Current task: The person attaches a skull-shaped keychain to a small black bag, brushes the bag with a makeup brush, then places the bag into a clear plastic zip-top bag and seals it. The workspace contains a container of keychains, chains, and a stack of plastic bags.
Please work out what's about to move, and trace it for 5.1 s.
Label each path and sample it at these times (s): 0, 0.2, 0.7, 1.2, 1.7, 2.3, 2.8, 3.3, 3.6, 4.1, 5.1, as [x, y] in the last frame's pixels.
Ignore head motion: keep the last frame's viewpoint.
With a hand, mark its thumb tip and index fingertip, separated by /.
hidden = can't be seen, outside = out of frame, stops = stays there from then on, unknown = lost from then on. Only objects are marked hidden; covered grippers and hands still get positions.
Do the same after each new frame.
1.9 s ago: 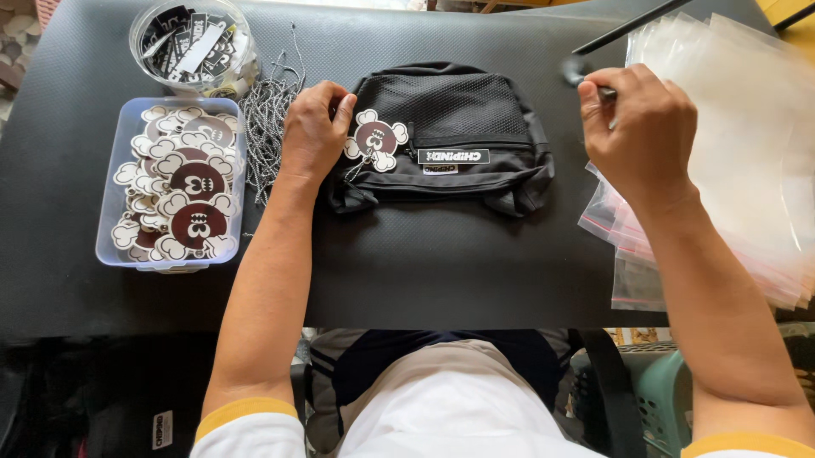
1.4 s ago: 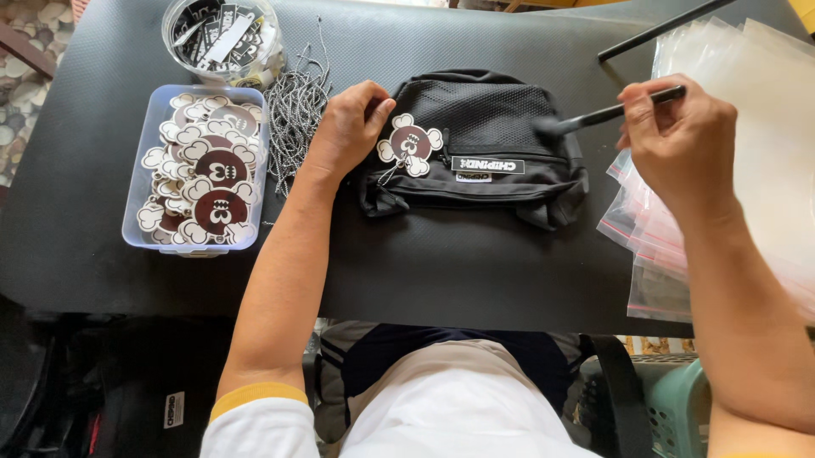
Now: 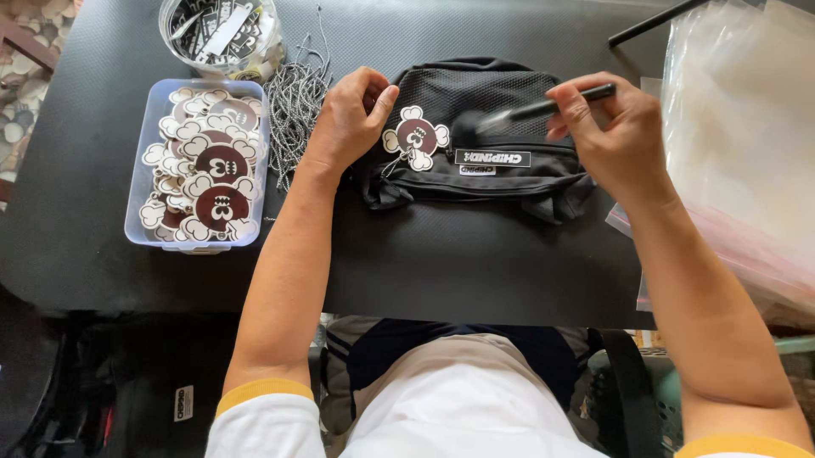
small black bag with skull tag: [476, 137] [476, 137] [476, 137] [476, 137] [476, 137] [476, 137] [476, 137] [476, 137] [476, 137] [476, 137] [508, 133]
black makeup brush: [535, 109] [587, 94] [637, 145] [517, 159] [559, 176] [633, 150] [547, 126] [613, 111] [605, 112] [575, 121] [711, 57]
left hand: [394, 92]/[388, 94] [405, 100]/[398, 88] [456, 162]/[464, 151] [396, 168]/[413, 143] [376, 174]/[399, 144] [484, 208]/[492, 165] [482, 200]/[485, 175] [468, 201]/[476, 167] [465, 198]/[470, 164] [460, 200]/[464, 150] [460, 189]/[476, 168]
right hand: [567, 84]/[563, 92] [606, 81]/[606, 89] [679, 124]/[674, 132] [544, 161]/[534, 147] [574, 170]/[572, 170] [672, 125]/[667, 138] [575, 112]/[574, 113] [633, 120]/[635, 120] [629, 143]/[626, 131] [571, 165]/[596, 176] [638, 118]/[669, 129]

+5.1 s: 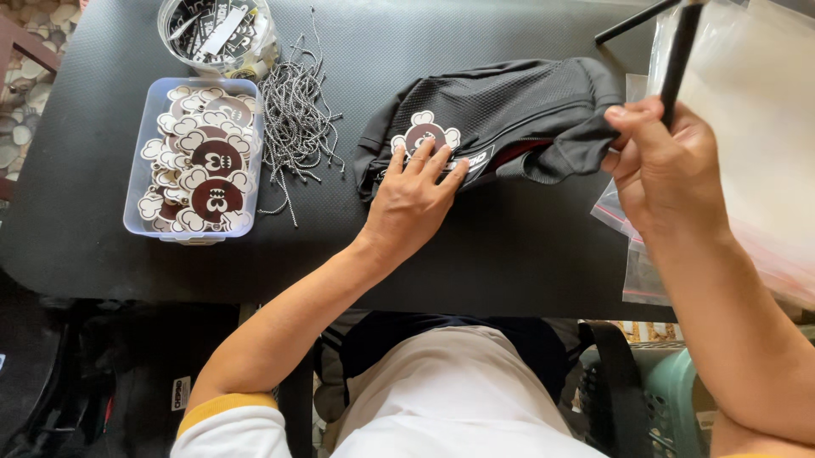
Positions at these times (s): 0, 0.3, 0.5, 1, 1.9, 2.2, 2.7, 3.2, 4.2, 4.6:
small black bag with skull tag: [490, 127] [511, 88] [525, 85] [467, 177] stops
black makeup brush: [681, 51] [741, 8] [712, 49] [530, 150] [597, 114] [507, 76] [543, 52] [567, 91] [499, 258] [501, 261]
left hand: [448, 183]/[462, 162] [456, 157]/[462, 135] [453, 135]/[458, 134] [425, 166]/[427, 177] [422, 165]/[431, 180] [423, 165]/[427, 181] [423, 165]/[430, 180] [422, 166]/[430, 180] [421, 164]/[426, 182] [420, 162]/[423, 179]
right hand: [615, 111]/[644, 121] [690, 6]/[656, 17] outside/[702, 36] [575, 167]/[562, 155] [618, 94]/[613, 110] [519, 61]/[511, 69] [550, 46]/[555, 58] [565, 79]/[567, 97] [508, 265]/[498, 256] [514, 254]/[509, 247]

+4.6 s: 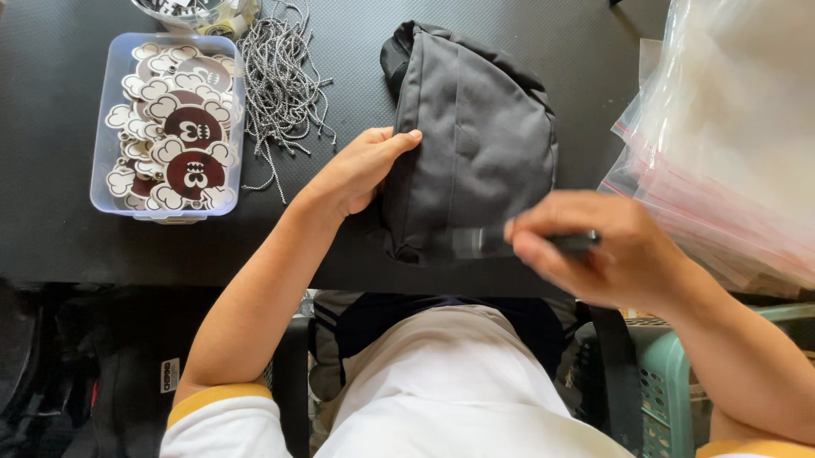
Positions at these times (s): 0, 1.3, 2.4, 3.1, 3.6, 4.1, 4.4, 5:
small black bag with skull tag: [470, 142] [472, 145] [469, 144] [470, 146] [491, 90] [506, 135] [492, 140] [472, 143]
black makeup brush: [512, 242] [558, 37] [551, 166] [600, 93] [688, 44] [734, 31] [612, 71] [606, 60]
left hand: [421, 133]/[424, 151] [422, 137]/[420, 152] [413, 126]/[428, 145] [427, 149]/[431, 148] [483, 98]/[479, 95] [468, 113]/[484, 112] [443, 116]/[452, 121] [395, 96]/[430, 69]
right hand: [526, 235]/[521, 227] [569, 26]/[573, 44] [570, 116]/[557, 141] [601, 109]/[591, 100] [733, 35]/[707, 35] [785, 29]/[756, 29] [618, 89]/[617, 63] [604, 92]/[602, 70]

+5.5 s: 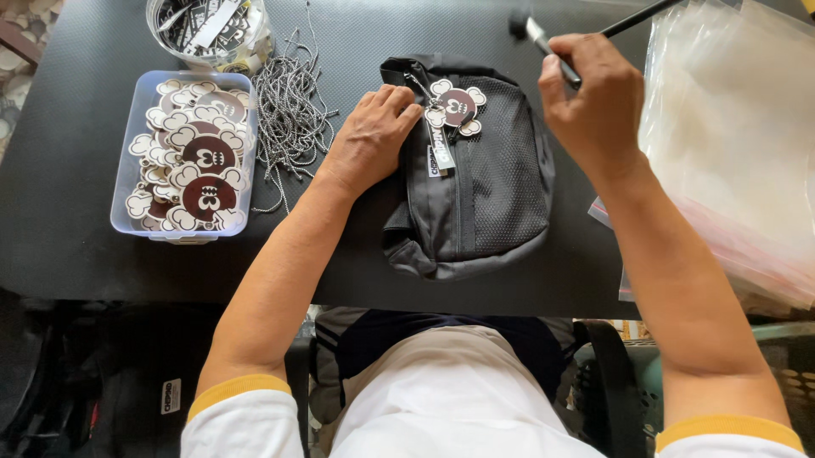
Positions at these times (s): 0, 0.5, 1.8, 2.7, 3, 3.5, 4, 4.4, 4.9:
black makeup brush: [549, 52] [507, 53] [610, 133] [593, 173] stops
clear plastic zip-top bag: hidden hidden hidden hidden hidden [776, 154] [776, 134] [784, 143] [802, 110]
left hand: [399, 125]/[418, 113] [397, 125]/[416, 113] [396, 131]/[430, 102] [406, 128]/[423, 88] [404, 130]/[419, 93] [399, 135]/[415, 97] [402, 136]/[417, 100] [393, 126]/[413, 99] [444, 104]/[448, 108]
right hand: [546, 63]/[542, 56] [502, 74]/[498, 57] [611, 154]/[595, 148] [702, 246]/[712, 214] [673, 250]/[691, 223] [650, 233]/[663, 220] [791, 181]/[767, 192] outside [771, 144]/[761, 138]

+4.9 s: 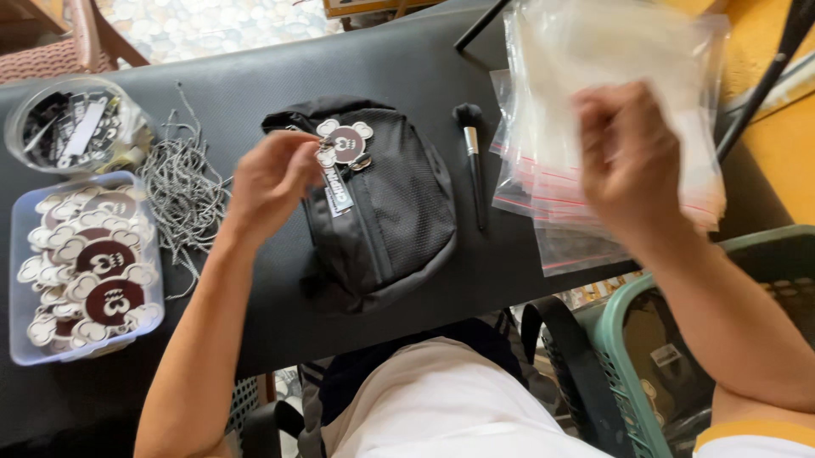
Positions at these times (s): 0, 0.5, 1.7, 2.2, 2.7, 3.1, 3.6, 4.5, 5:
clear plastic zip-top bag: [605, 76] [412, 127] [333, 70] [341, 72] [338, 77] [338, 78] [343, 71] [313, 72] [304, 72]
left hand: [315, 147]/[324, 148] [360, 119]/[384, 120] [294, 110]/[291, 98] [296, 109]/[295, 115] [292, 124]/[293, 117] [286, 121]/[291, 111] [281, 111]/[277, 101] [249, 104]/[238, 99] [246, 105]/[236, 102]
right hand: [589, 112]/[582, 108] [393, 232]/[378, 218] [398, 103]/[400, 101] [409, 90]/[405, 89] [411, 98]/[402, 94] [417, 95]/[404, 95] [410, 85]/[406, 81] [389, 122]/[405, 105] [394, 132]/[393, 115]

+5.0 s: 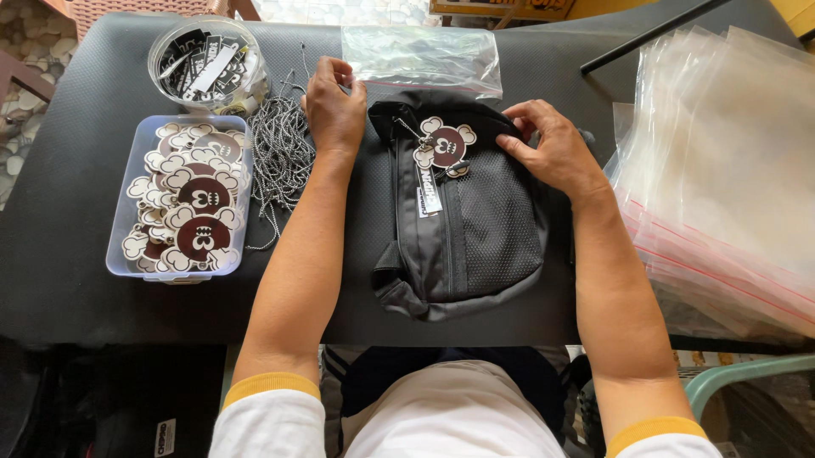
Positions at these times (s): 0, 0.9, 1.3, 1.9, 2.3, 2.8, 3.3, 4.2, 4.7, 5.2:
small black bag with skull tag: [460, 204] [468, 184] [468, 184] [470, 184] [470, 194] [471, 217] [464, 219] [470, 174] [465, 130] [467, 198]
clear plastic zip-top bag: [423, 61] [428, 59] [429, 59] [428, 61] [446, 67] [471, 78] [462, 85] [464, 82] [466, 79] [460, 120]
left hand: [359, 82]/[352, 76] [386, 101]/[384, 98] [399, 103]/[385, 83] [407, 108]/[393, 80] [414, 117]/[409, 87] [418, 138]/[430, 111] [414, 139]/[424, 109] [425, 131]/[436, 129] [409, 129]/[404, 94] [393, 204]/[396, 190]
right hand: [500, 141]/[503, 124] [513, 116]/[525, 112] [507, 119]/[523, 84] [506, 117]/[497, 76] [514, 134]/[510, 106] [526, 163]/[532, 133] [499, 221]/[525, 186] [498, 258]/[460, 235] [499, 208]/[473, 173] [491, 296]/[473, 270]

